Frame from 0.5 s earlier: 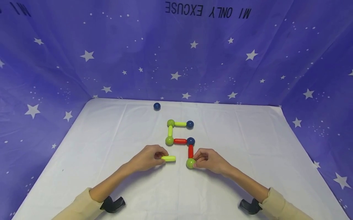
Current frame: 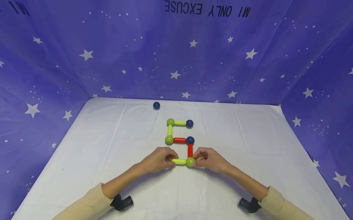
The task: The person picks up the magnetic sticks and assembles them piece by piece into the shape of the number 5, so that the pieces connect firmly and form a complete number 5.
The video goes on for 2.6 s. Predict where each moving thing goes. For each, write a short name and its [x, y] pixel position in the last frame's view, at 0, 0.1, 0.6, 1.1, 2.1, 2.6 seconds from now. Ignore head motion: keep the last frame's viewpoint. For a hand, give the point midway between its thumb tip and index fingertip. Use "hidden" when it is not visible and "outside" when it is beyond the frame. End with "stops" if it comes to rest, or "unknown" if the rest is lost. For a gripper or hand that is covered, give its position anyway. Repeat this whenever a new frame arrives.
dark blue magnetic ball: [156, 106] [156, 106] [156, 106] [157, 106] [154, 117] [159, 147]
left hand: [175, 163] [175, 163] [158, 121] [153, 105] [152, 118] [157, 149]

